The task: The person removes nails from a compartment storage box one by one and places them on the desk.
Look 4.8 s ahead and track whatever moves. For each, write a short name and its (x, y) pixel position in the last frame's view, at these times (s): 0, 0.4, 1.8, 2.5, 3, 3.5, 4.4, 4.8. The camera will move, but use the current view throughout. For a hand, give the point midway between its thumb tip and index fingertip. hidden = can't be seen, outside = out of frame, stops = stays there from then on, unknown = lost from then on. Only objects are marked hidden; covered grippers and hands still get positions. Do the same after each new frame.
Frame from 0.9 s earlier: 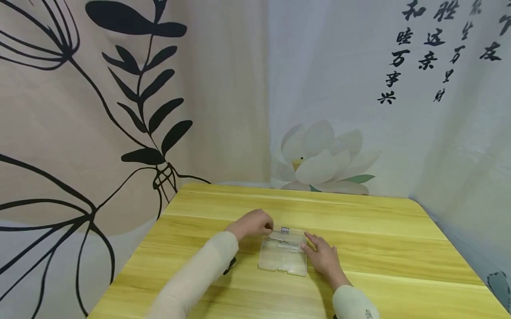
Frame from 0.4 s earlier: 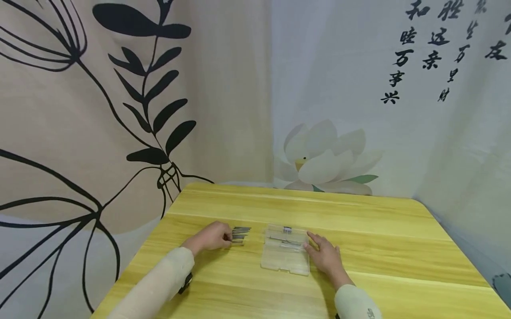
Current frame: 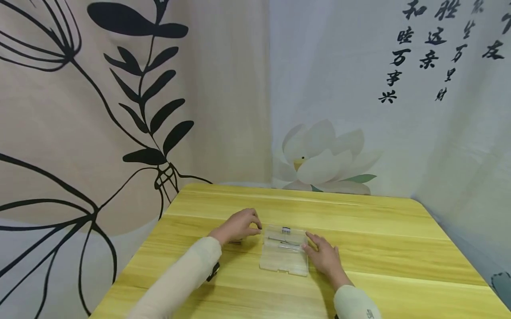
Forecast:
left hand: (256, 232) (283, 241) (226, 245) (275, 234) (288, 241) (288, 240) (227, 243) (259, 230)

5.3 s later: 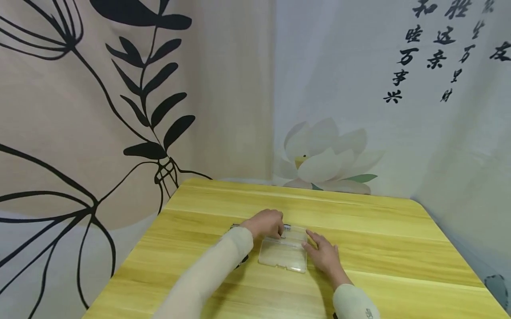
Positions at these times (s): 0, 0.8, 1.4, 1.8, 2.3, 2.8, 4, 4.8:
left hand: (276, 238) (275, 235) (245, 231) (270, 235) (272, 235) (274, 235) (269, 234) (275, 237)

